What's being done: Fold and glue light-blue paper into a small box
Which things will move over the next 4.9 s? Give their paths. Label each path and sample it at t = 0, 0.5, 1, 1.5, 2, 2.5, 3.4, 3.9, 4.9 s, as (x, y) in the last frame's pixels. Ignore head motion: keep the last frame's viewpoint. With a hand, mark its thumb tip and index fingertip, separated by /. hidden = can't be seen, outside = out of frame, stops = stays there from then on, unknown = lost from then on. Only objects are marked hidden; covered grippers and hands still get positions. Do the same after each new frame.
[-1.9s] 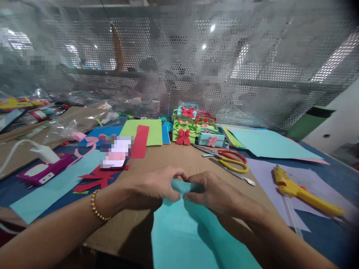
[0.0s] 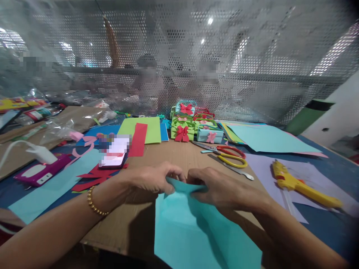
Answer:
light-blue creased paper box: (196, 230) (194, 229) (194, 232) (185, 236) (191, 239) (185, 233) (199, 231) (192, 232) (183, 243)
left hand: (172, 196)/(184, 190) (173, 197)/(181, 191) (167, 195)/(178, 192) (168, 203)/(182, 200) (183, 205)/(183, 194) (181, 196)/(177, 194) (187, 195)/(180, 197) (186, 197)/(180, 199) (180, 198)/(177, 202)
right hand: (198, 196)/(193, 192) (199, 197)/(193, 195) (184, 192)/(189, 195) (191, 203)/(187, 197) (192, 203)/(187, 192) (188, 202)/(181, 172) (202, 198)/(184, 184) (207, 198)/(202, 204) (202, 203)/(201, 208)

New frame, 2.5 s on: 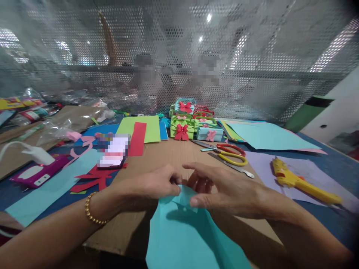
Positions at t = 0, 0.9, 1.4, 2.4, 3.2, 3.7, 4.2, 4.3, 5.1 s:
light-blue creased paper box: (186, 233) (200, 231) (193, 232) (184, 243) (179, 246) (182, 243) (181, 245) (178, 244) (185, 243)
left hand: (182, 195)/(177, 194) (187, 195)/(181, 197) (187, 196)/(180, 199) (180, 198)/(178, 201) (187, 203)/(181, 210) (184, 205)/(177, 206) (185, 208)/(178, 210) (184, 208)/(178, 210) (180, 202)/(168, 201)
right hand: (189, 202)/(181, 171) (203, 197)/(184, 183) (208, 197)/(203, 203) (203, 202)/(202, 207) (198, 207)/(203, 214) (201, 203)/(206, 212) (197, 208)/(203, 219) (197, 207)/(203, 217) (195, 203)/(205, 209)

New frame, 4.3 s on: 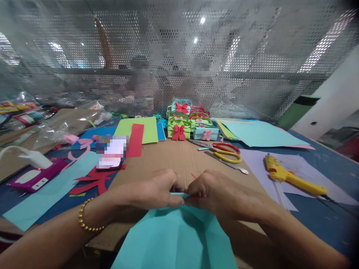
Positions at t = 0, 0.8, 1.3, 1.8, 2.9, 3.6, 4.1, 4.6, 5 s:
light-blue creased paper box: (177, 238) (183, 237) (186, 236) (185, 238) (174, 193) (174, 191) (173, 189) (174, 191) (175, 184)
left hand: (182, 204)/(176, 207) (178, 199)/(167, 198) (175, 200)/(168, 201) (172, 202)/(165, 200) (169, 171)/(168, 172) (172, 171)/(184, 162) (179, 169)/(182, 171) (179, 169)/(179, 171) (179, 163)/(185, 167)
right hand: (194, 203)/(200, 212) (193, 199)/(202, 204) (192, 199)/(202, 203) (193, 200)/(200, 205) (198, 175)/(197, 180) (200, 174)/(195, 177) (199, 174)/(195, 177) (201, 175)/(197, 179) (201, 173)/(197, 176)

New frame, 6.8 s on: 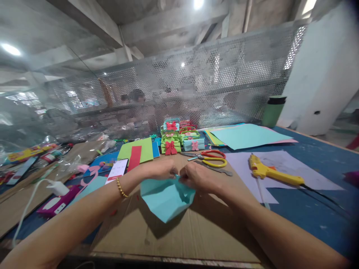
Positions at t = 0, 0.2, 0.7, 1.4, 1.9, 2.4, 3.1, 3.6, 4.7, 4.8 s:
light-blue creased paper box: (168, 199) (182, 208) (194, 228) (189, 232) (193, 226) (179, 202) (180, 205) (176, 206) (161, 205) (157, 202)
left hand: (174, 178)/(173, 182) (172, 187)/(169, 190) (178, 195)/(168, 195) (172, 200)/(163, 198) (177, 192)/(166, 192) (171, 174)/(164, 181) (173, 176)/(169, 182) (173, 175)/(163, 182) (174, 171)/(169, 180) (172, 168)/(170, 177)
right hand: (186, 180)/(186, 185) (187, 188)/(189, 192) (188, 195)/(191, 199) (194, 203)/(194, 202) (183, 177)/(193, 186) (183, 164)/(183, 166) (190, 172)/(187, 175) (184, 164)/(183, 169) (178, 166)/(187, 178) (179, 168)/(184, 178)

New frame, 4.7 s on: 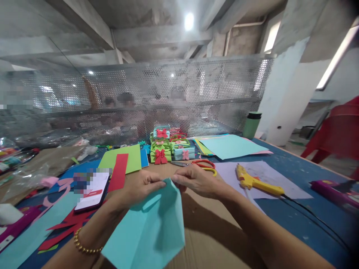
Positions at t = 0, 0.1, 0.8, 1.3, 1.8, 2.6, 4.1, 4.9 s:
light-blue creased paper box: (150, 228) (146, 225) (146, 216) (144, 225) (135, 223) (134, 226) (142, 233) (163, 250)
left hand: (166, 185)/(160, 195) (164, 181)/(161, 191) (163, 180)/(161, 190) (165, 183)/(164, 192) (164, 187)/(161, 195) (164, 185)/(161, 194) (166, 189)/(151, 199) (168, 200)/(159, 208)
right hand: (171, 180)/(180, 193) (173, 182)/(177, 193) (175, 189)/(177, 195) (173, 183)/(176, 191) (173, 182)/(179, 190) (171, 187)/(178, 195) (171, 184)/(177, 191) (182, 195)/(179, 201)

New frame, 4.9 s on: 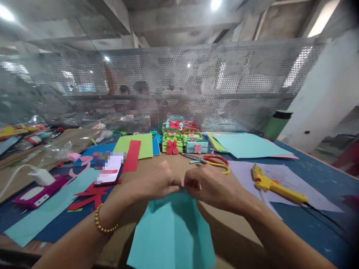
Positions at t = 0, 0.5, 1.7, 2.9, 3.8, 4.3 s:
light-blue creased paper box: (173, 232) (183, 232) (201, 201) (204, 208) (201, 208) (205, 210)
left hand: (180, 189)/(171, 194) (175, 190)/(165, 195) (181, 175)/(189, 172) (183, 182)/(181, 190) (179, 181)/(166, 188) (182, 177)/(175, 184)
right hand: (195, 186)/(192, 191) (189, 186)/(190, 190) (188, 166)/(189, 171) (186, 174)/(188, 180) (183, 175)/(187, 182) (182, 176)/(191, 183)

